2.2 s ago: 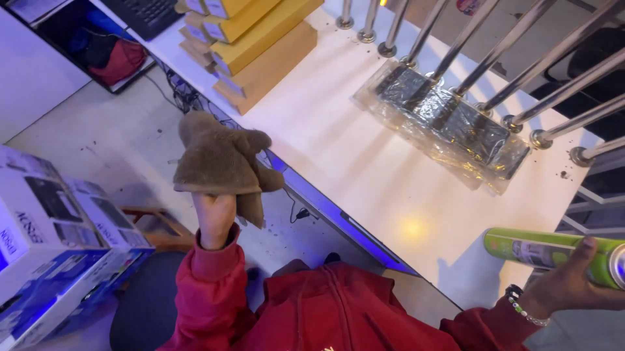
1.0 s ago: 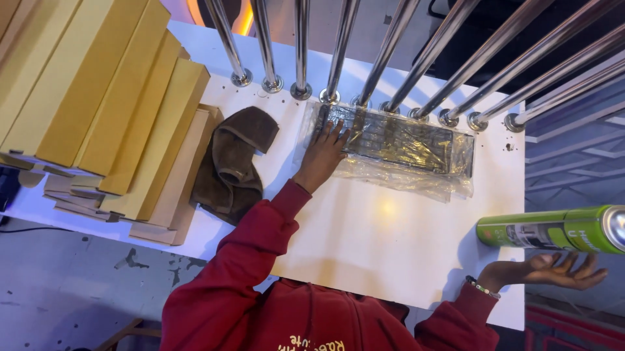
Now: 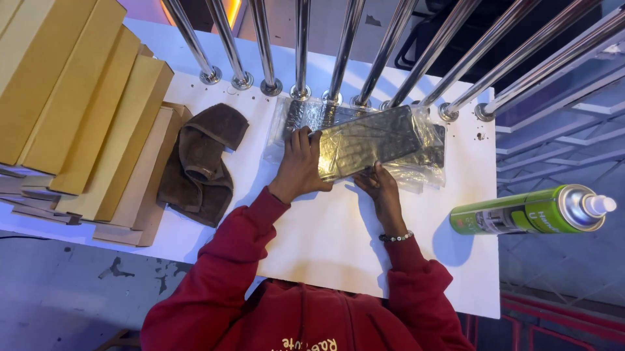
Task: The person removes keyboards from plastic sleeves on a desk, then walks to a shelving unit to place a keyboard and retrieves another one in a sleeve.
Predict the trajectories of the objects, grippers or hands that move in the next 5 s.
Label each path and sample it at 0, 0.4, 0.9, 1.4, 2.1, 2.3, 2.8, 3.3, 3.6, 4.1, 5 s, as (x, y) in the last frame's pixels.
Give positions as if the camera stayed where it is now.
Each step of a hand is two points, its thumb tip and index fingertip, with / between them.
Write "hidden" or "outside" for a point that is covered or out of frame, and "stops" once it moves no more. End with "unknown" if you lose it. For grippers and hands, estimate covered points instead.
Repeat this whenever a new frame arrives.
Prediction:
black keyboard in plastic sleeve: (369, 142) (384, 147) (373, 168) (370, 170) (360, 187) (362, 198) (343, 200) (354, 199) (357, 185) (375, 175) (373, 213)
left hand: (325, 184)/(318, 133) (336, 200)/(321, 154) (337, 202)/(336, 194) (332, 183)/(335, 182) (328, 186)/(321, 194) (322, 187)/(315, 201) (317, 188)/(309, 215) (340, 206)/(335, 194) (336, 182)/(332, 178) (349, 164)/(354, 148) (377, 212)/(379, 204)
right hand: (378, 162)/(367, 169) (390, 168)/(395, 161) (371, 191)/(372, 186) (385, 191)/(385, 177) (358, 208)/(367, 182) (382, 217)/(462, 192) (326, 217)/(334, 201) (347, 206)/(348, 197) (375, 185)/(374, 180) (429, 176)/(426, 167) (429, 219)/(437, 213)

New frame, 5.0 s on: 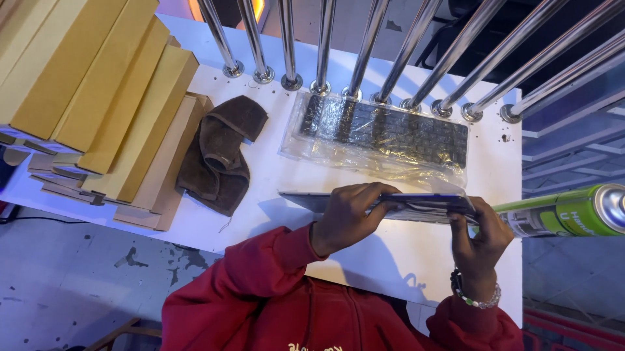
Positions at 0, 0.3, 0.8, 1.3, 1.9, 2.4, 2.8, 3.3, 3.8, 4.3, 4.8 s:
black keyboard in plastic sleeve: (391, 205) (383, 211) (356, 203) (348, 214) (360, 219) stops
black keyboard in plastic sleeve: (386, 132) (386, 132) (386, 132) (386, 132) (387, 131) (409, 128) (405, 118) (388, 95) (414, 130) (454, 143) (459, 139)
left hand: (396, 202)/(399, 193) (400, 197)/(400, 189) (296, 192)/(303, 175) (285, 207)/(284, 203) (328, 139)/(311, 125) (336, 134)/(330, 131) (314, 113)/(318, 111) (331, 119)/(321, 113) (347, 122)/(351, 123) (374, 132)/(370, 112) (375, 133)/(375, 123)
right hand: (450, 212)/(459, 207) (458, 197)/(456, 225) (438, 200)/(429, 220) (419, 209)/(421, 237) (465, 150)/(478, 150) (463, 146)/(467, 152) (464, 147)/(463, 147) (440, 146)/(442, 132) (442, 149)/(451, 117) (434, 132)/(451, 127) (479, 123)/(489, 129)

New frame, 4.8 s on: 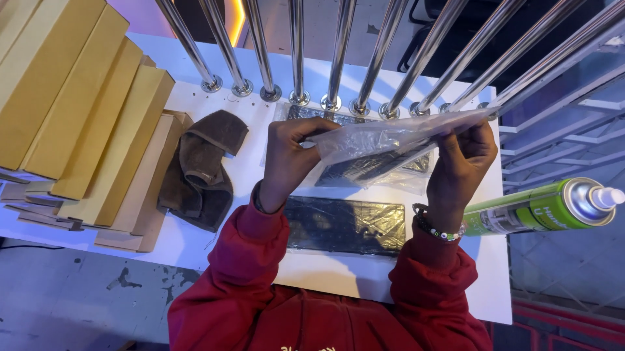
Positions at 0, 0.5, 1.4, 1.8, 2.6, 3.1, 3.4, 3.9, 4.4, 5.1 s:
black keyboard in plastic sleeve: (381, 154) (383, 154) (396, 159) (387, 169) (355, 167) (376, 180) (383, 175) (399, 168) (377, 125) (361, 126)
left hand: (344, 141)/(343, 132) (356, 142)/(355, 140) (364, 160)/(365, 161) (352, 159)/(347, 166) (336, 146)/(334, 162) (384, 191)/(368, 169) (367, 189)/(367, 162) (391, 179)/(382, 142) (307, 79)/(309, 82) (291, 86)/(295, 94)
right hand: (445, 125)/(455, 130) (464, 127)/(473, 118) (436, 149)/(447, 138) (452, 145)/(468, 129) (349, 178)/(360, 155) (361, 188)/(379, 173) (382, 176)/(404, 171) (405, 163)/(416, 162) (473, 99)/(474, 107) (439, 106)/(429, 124)

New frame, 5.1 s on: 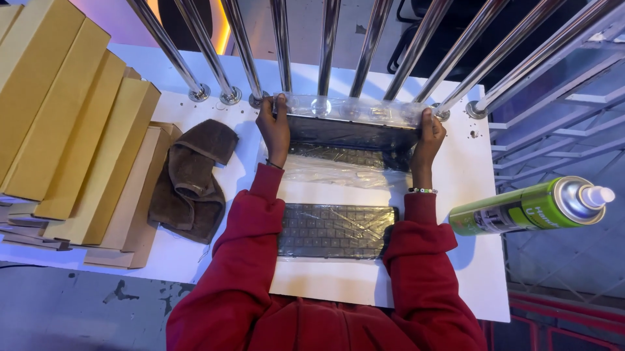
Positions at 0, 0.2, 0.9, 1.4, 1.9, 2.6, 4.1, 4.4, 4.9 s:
black keyboard in plastic sleeve: (352, 134) (351, 136) (353, 138) (349, 135) (351, 132) (317, 129) (303, 128) (296, 133) (324, 131)
left hand: (280, 96)/(285, 104) (279, 100)/(284, 111) (305, 126)/(300, 120) (303, 122)/(298, 117) (302, 120)/(292, 102) (373, 139)/(376, 128) (356, 129)/(356, 125) (350, 126)/(342, 120) (301, 122)/(286, 90)
right hand: (429, 110)/(420, 129) (418, 116)/(418, 129) (416, 127)/(412, 127) (423, 115)/(414, 125) (407, 128)/(416, 131) (378, 156)/(385, 123) (385, 114)/(374, 123) (351, 137)/(355, 106) (388, 123)/(385, 128)

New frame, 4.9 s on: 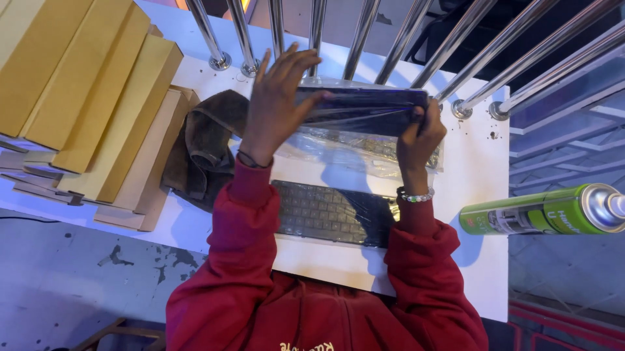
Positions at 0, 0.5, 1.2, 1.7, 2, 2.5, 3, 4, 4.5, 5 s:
black keyboard in plastic sleeve: (352, 110) (378, 123) (344, 213) (340, 213) (337, 213) (344, 213) stops
black keyboard in plastic sleeve: (366, 142) (366, 142) (366, 142) (366, 142) (366, 142) (366, 142) (371, 127) (365, 121) stops
left hand: (333, 96)/(321, 61) (272, 107)/(270, 94) (275, 188)/(273, 204) (274, 187)/(267, 200) (275, 187)/(266, 200) (296, 150)/(286, 143) (298, 120)/(288, 112) (299, 105)/(294, 94) (294, 97)/(293, 99) (300, 115)/(298, 97)
right hand: (421, 107)/(415, 113) (494, 107)/(478, 128) (419, 207)/(413, 206) (406, 211)/(421, 196) (395, 205)/(414, 189) (440, 164)/(444, 157) (426, 150)/(445, 140) (456, 140)/(482, 130) (456, 142)/(482, 129) (451, 136)/(459, 140)

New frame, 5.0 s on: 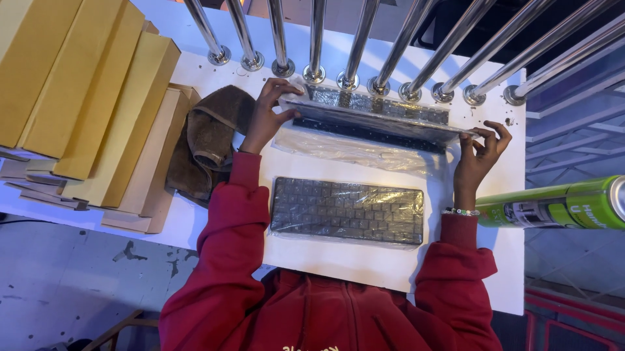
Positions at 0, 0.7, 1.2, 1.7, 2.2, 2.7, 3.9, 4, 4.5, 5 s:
black keyboard in plastic sleeve: (371, 121) (364, 112) (424, 133) (447, 134) (454, 152) (448, 150) (363, 202) (360, 209) (357, 213) (360, 215)
left hand: (302, 112)/(300, 94) (279, 73)/(280, 80) (453, 92)/(440, 81) (469, 119)/(447, 103) (476, 110)/(467, 89) (510, 145)/(526, 143) (282, 176)/(282, 173) (278, 190)/(281, 187) (275, 196)/(270, 187) (309, 210)/(303, 180)
right hand: (462, 128)/(470, 133) (463, 129)/(462, 133) (467, 153)/(500, 86) (517, 111)/(525, 122) (538, 139)/(518, 149) (537, 145)/(523, 146) (452, 193)/(449, 187) (446, 198)/(443, 193) (442, 203)/(444, 193) (440, 198)/(440, 188)

